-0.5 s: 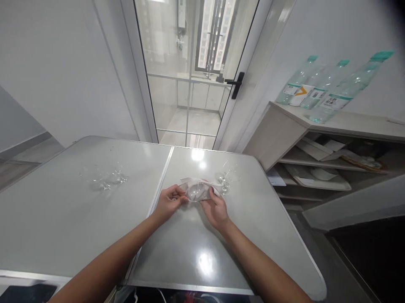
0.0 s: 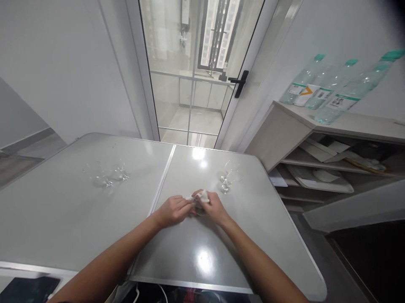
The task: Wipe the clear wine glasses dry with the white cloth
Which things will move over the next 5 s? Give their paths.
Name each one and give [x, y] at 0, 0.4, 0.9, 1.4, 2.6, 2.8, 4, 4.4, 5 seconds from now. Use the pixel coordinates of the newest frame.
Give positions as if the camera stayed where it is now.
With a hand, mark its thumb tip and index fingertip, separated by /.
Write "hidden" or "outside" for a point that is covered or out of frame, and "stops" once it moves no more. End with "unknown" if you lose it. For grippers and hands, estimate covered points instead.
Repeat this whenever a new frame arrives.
white cloth: [202, 199] [204, 189] [206, 199] [187, 208] [194, 215] [190, 217] [209, 194] [193, 204] [201, 200]
clear wine glass: [197, 204] [194, 188] [198, 200] [195, 190] [188, 197] [187, 198] [179, 190] [180, 198] [187, 208]
left hand: [192, 209]/[190, 212] [188, 191]/[182, 192] [191, 203]/[189, 205] [190, 193]/[187, 197] [185, 189]/[188, 179] [187, 196]/[191, 184] [180, 199]/[177, 182] [184, 215]/[182, 195] [187, 223]/[188, 209]
right hand: [197, 198]/[192, 197] [212, 185]/[205, 179] [207, 184]/[197, 191] [189, 199]/[184, 196] [185, 209]/[185, 212] [185, 210]/[186, 210] [211, 188]/[206, 184] [194, 197]/[191, 197] [198, 198]/[199, 198]

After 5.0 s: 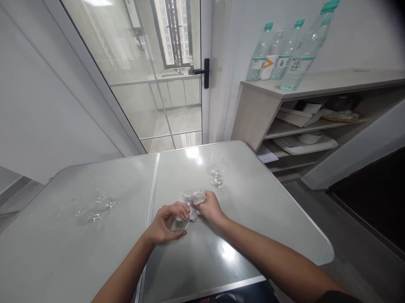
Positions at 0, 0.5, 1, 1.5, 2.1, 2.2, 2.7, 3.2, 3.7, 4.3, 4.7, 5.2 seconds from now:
white cloth: [195, 204] [190, 210] [185, 218] [183, 218] [202, 195] [202, 195] [193, 203] [182, 207] [185, 209] [190, 200] [190, 200] [186, 207]
clear wine glass: [180, 218] [180, 217] [172, 203] [175, 195] [206, 169] stops
left hand: [184, 234]/[181, 219] [184, 232]/[180, 214] [178, 209]/[170, 190] [170, 198]/[163, 179] [164, 189]/[169, 190] [164, 189]/[170, 190] [185, 202]/[184, 192] [174, 197]/[172, 199] [173, 195]/[171, 197] [171, 192]/[174, 191] [176, 195]/[179, 191] [176, 195]/[178, 194]
right hand: [191, 203]/[193, 203] [191, 205]/[191, 206] [194, 223]/[178, 214] [193, 224]/[183, 212] [208, 201]/[203, 184] [209, 200]/[203, 184] [193, 192]/[186, 188] [186, 207]/[188, 201] [188, 199]/[195, 200] [201, 193]/[198, 190] [196, 193]/[192, 192] [190, 201]/[186, 195]

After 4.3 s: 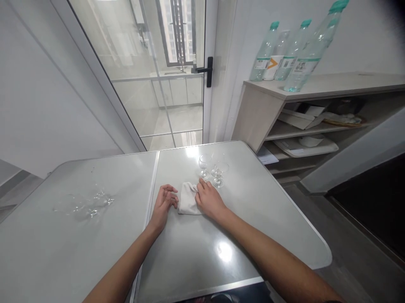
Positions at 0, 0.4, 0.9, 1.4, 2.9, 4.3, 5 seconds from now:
white cloth: [189, 199] [189, 198] [184, 205] [183, 209] [186, 202] [195, 202] [194, 198]
clear wine glass: [68, 206] [68, 206] [68, 206] hidden [154, 208] [172, 188] [176, 188]
left hand: [170, 191]/[173, 189] [175, 193]/[178, 189] [175, 193]/[177, 193] [96, 190]/[85, 187] [183, 211]/[180, 197] [179, 205]/[184, 195] [173, 197]/[177, 199]
right hand: [200, 193]/[197, 190] [195, 192]/[191, 191] [189, 200]/[185, 194] [189, 203]/[186, 194] [184, 214]/[185, 191] [194, 207]/[189, 190] [194, 209]/[182, 207]

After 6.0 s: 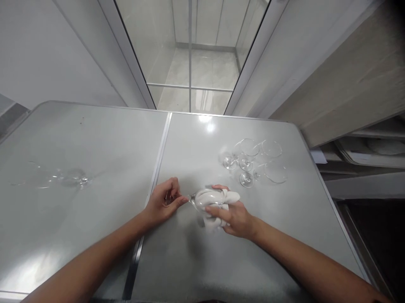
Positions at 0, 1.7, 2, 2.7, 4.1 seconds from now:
white cloth: [218, 205] [209, 208] [216, 198] [198, 217] [198, 213]
clear wine glass: [206, 199] [200, 198] [200, 198] [193, 208] [192, 209]
left hand: [187, 197]/[171, 198] [172, 191]/[167, 196] unknown
right hand: [213, 213]/[204, 210] [212, 213]/[197, 210] [209, 205]/[203, 181] [201, 229]/[191, 202] [204, 222]/[189, 206]

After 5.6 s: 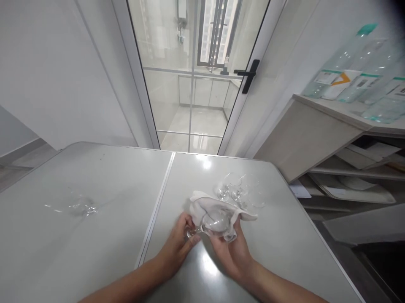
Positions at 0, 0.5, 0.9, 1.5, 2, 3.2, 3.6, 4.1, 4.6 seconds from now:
white cloth: [216, 213] [201, 239] [195, 250] [199, 242] [199, 241] [202, 243] [204, 230] [208, 225] [210, 225]
clear wine glass: [213, 222] [196, 229] [190, 231] [190, 232] [191, 232] [187, 236] [182, 225] [185, 239] [188, 240]
left hand: [196, 234]/[194, 230] [199, 255]/[199, 216] [190, 245]/[197, 218] [193, 247]/[200, 220] [190, 243]/[197, 217] [186, 252]/[195, 220] [179, 242]/[179, 208] [192, 251]/[187, 223] [192, 252]/[191, 228]
right hand: [234, 213]/[204, 209] [195, 247]/[193, 232] [194, 247]/[192, 247] [194, 248]/[189, 240] [192, 247]/[193, 242] [200, 247]/[196, 237] [213, 228]/[205, 214] [203, 230]/[202, 216] [209, 222]/[205, 212]

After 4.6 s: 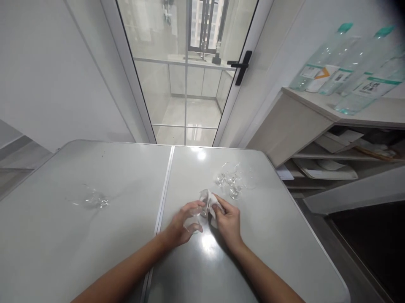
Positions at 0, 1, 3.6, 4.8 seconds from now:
white cloth: [212, 205] [201, 213] [157, 203] [218, 237]
clear wine glass: [196, 218] [193, 218] [231, 191] [231, 191]
left hand: [199, 227]/[198, 208] [197, 232]/[198, 208] [167, 197]/[164, 191] [103, 200]/[94, 199]
right hand: [211, 203]/[207, 196] [199, 207]/[195, 201] outside [222, 233]/[214, 221]

